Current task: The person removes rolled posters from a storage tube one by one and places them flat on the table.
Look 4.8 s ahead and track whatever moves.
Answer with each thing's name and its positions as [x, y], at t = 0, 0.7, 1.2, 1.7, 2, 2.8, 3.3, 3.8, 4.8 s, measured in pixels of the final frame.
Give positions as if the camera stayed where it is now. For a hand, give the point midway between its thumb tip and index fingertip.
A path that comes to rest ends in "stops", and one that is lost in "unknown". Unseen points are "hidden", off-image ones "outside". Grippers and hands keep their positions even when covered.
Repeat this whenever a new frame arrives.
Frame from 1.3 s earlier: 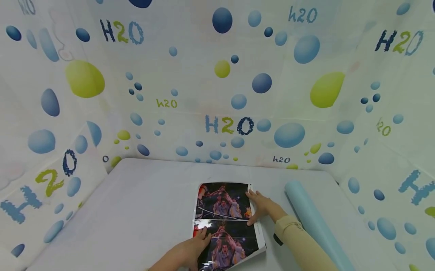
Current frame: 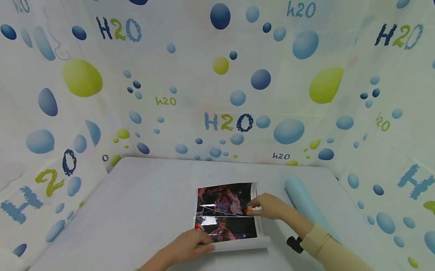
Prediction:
glossy photo poster with white back: [228, 218] [227, 220] [228, 219] [227, 217] [227, 215] [227, 211] stops
left hand: [209, 250] [212, 245] [214, 247] [214, 243] [215, 237] [216, 227] [215, 222] stops
right hand: [242, 211] [235, 245] [236, 242] [233, 239] [234, 238] [233, 225] [232, 224] [230, 214] [233, 220]

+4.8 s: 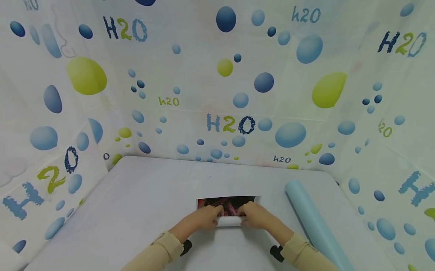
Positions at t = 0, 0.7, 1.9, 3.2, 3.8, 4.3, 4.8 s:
glossy photo poster with white back: [228, 212] [230, 213] [230, 216] [231, 214] [229, 209] [214, 193] [215, 192]
light blue storage tube: [317, 229] [317, 229] [317, 229] [316, 229] [311, 221] [316, 210] [312, 205]
left hand: [215, 220] [215, 220] [211, 220] [210, 216] [208, 212] [192, 198] [192, 199]
right hand: [234, 221] [234, 216] [233, 210] [310, 231] [305, 221] [295, 208] [289, 201]

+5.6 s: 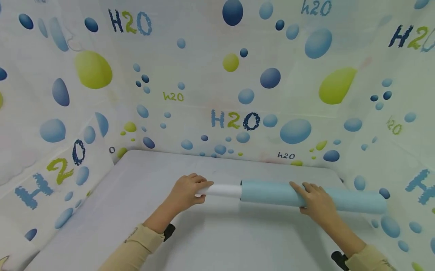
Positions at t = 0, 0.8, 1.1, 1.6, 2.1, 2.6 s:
glossy photo poster with white back: [223, 190] [216, 194] [212, 195] [212, 198] hidden hidden
light blue storage tube: [313, 197] [305, 203] [300, 203] [288, 204] [272, 204] [262, 202]
left hand: [204, 189] [194, 170] [194, 174] [208, 178] [217, 179] [226, 200]
right hand: [290, 197] [283, 203] [277, 203] [266, 204] [251, 204] [244, 201]

